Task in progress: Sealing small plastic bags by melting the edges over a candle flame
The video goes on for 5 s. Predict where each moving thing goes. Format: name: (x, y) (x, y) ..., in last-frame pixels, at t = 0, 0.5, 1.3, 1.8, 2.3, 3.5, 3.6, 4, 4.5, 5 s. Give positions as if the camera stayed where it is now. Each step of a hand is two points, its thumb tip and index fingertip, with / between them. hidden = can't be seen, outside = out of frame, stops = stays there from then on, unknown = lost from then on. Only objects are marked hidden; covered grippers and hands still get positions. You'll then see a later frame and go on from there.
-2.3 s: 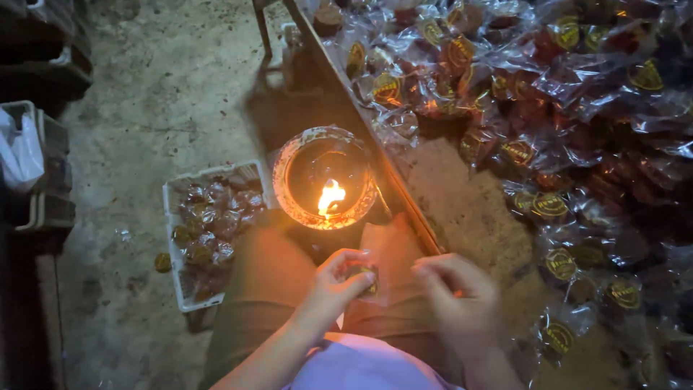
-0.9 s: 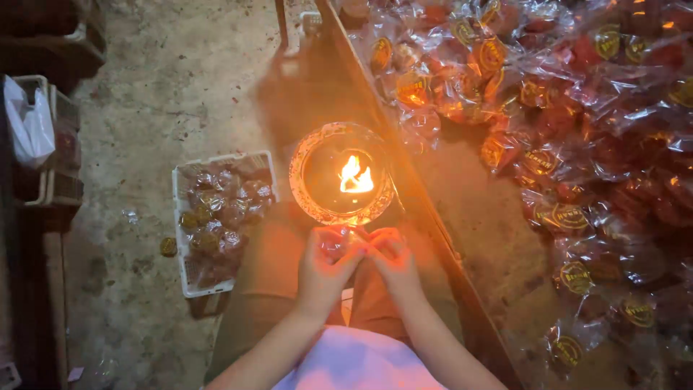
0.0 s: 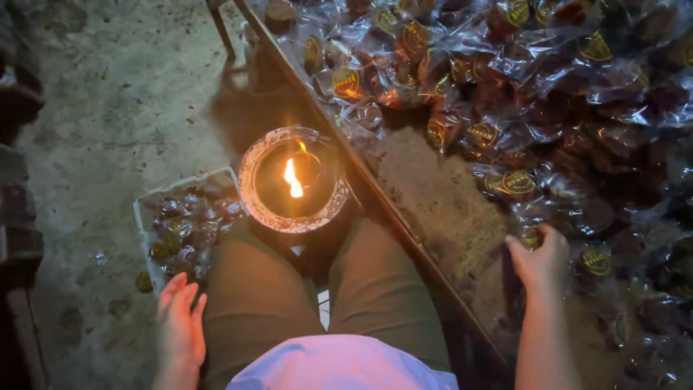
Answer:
small plastic bag with brown disc and yellow label: (531, 236) (364, 275) (304, 234) (318, 248) (225, 237) hidden hidden hidden hidden hidden
small plastic bag with brown disc and yellow label: (518, 184) (518, 184) (518, 184) (518, 184) (518, 184) (337, 277) (318, 271) (315, 234) (306, 248) (296, 267)
left hand: (188, 292)/(184, 276) (374, 282)/(367, 262) (303, 244)/(293, 232) (330, 279)/(333, 263) (230, 274)/(210, 255) (331, 271)/(338, 266) (320, 267)/(328, 269) (291, 251)/(293, 239) (312, 258)/(306, 249) (298, 272)/(296, 246)
right hand: (512, 239)/(536, 229) (364, 295)/(382, 255) (319, 215)/(320, 219) (345, 244)/(356, 246) (460, 212)/(478, 200) (339, 293)/(337, 264) (331, 288)/(329, 275) (325, 225)/(325, 226) (323, 259)/(320, 263) (341, 261)/(333, 263)

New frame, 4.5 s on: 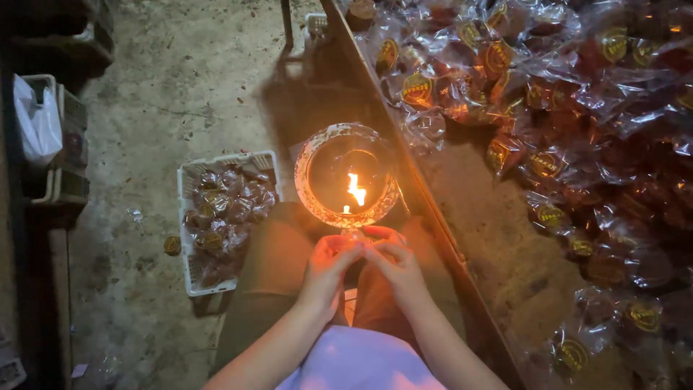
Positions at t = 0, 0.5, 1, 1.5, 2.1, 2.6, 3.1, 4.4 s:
small plastic bag with brown disc and yellow label: (353, 241) (344, 257) hidden hidden hidden hidden hidden hidden
small plastic bag with brown disc and yellow label: (550, 218) (550, 218) (527, 213) (390, 267) (357, 289) (362, 234) (348, 245) hidden
small plastic bag with brown disc and yellow label: (580, 246) (580, 246) (580, 246) (580, 246) (580, 246) (580, 246) (580, 246) (398, 277)
left hand: (354, 251)/(349, 242) (341, 263)/(339, 238) (252, 248)/(256, 234) (389, 285)/(391, 254) (338, 244)/(345, 236) (350, 243)/(342, 232) (332, 236)/(323, 229) (392, 282)/(395, 279)
right hand: (366, 254)/(362, 257) (384, 259)/(374, 260) (507, 217)/(533, 212) (397, 275)/(401, 251) (364, 278)/(356, 280) (368, 221)/(370, 224) (386, 258)/(382, 253) (401, 279)/(402, 276)

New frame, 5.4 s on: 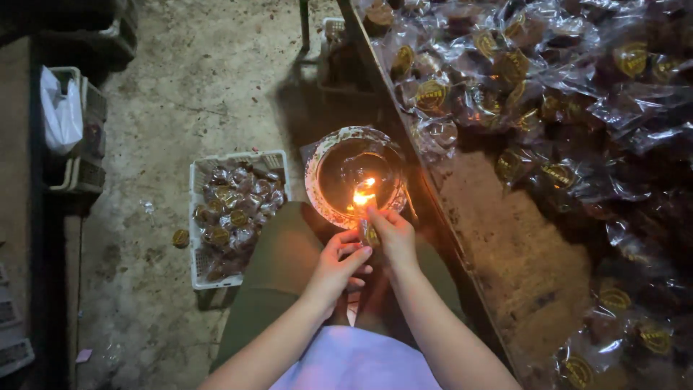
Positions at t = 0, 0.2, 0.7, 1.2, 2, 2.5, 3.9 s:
small plastic bag with brown disc and yellow label: (368, 227) (364, 224) (359, 252) hidden hidden hidden hidden
small plastic bag with brown disc and yellow label: (614, 300) (614, 300) (614, 300) (595, 279) (379, 275) (356, 220) hidden
small plastic bag with brown disc: (603, 326) (603, 326) (603, 326) (603, 326) (603, 326) (603, 326) (499, 252)
left hand: (368, 249)/(356, 236) (365, 245)/(358, 238) (349, 251)/(347, 242) (240, 242)/(236, 227) (376, 256)/(373, 242) (353, 235)/(345, 224) (428, 301)/(445, 284)
right hand: (370, 207)/(372, 218) (364, 220)/(370, 232) (419, 234)/(415, 248) (564, 279)/(602, 273) (377, 286)/(375, 279) (365, 212)/(369, 225) (502, 273)/(509, 250)

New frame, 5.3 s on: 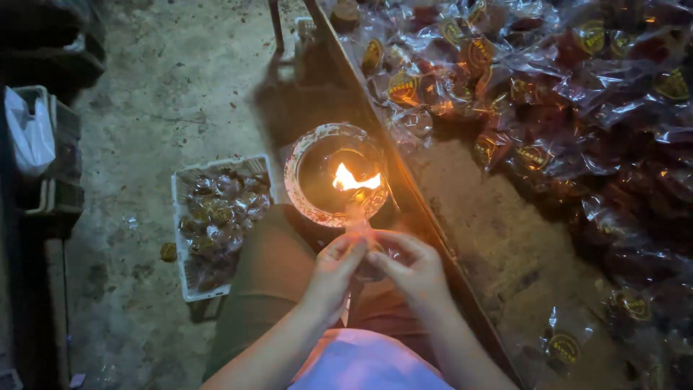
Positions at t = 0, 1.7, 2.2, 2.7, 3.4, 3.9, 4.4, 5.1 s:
small plastic bag with brown disc and yellow label: hidden hidden hidden hidden (575, 166) (489, 222) (382, 273) (351, 234)
heap of plastic-bagged brown discs: (596, 139) (596, 139) (605, 150) (610, 156) (534, 193) (559, 190) stops
left hand: (366, 241)/(366, 251) (224, 258)/(203, 239) (252, 283)/(228, 255) (260, 287)/(235, 258) (258, 283)/(237, 260) (370, 303)/(383, 278) (378, 256)/(389, 264) (339, 259)/(345, 252)
right hand: (364, 259)/(370, 242) (677, 152)/(670, 130) unknown

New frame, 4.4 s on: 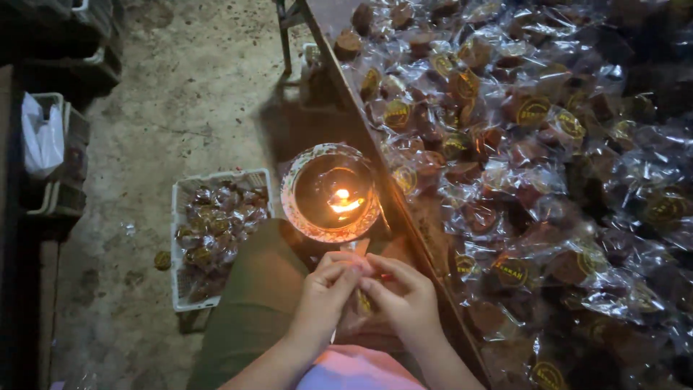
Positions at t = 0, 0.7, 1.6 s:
small plastic bag with brown disc and yellow label: (360, 287) (336, 248) (224, 231)
left hand: (357, 270)/(367, 278) (321, 272)/(330, 265) (234, 247)/(220, 226)
right hand: (365, 289)/(371, 262) (347, 239)/(347, 239) (463, 228)/(462, 224)

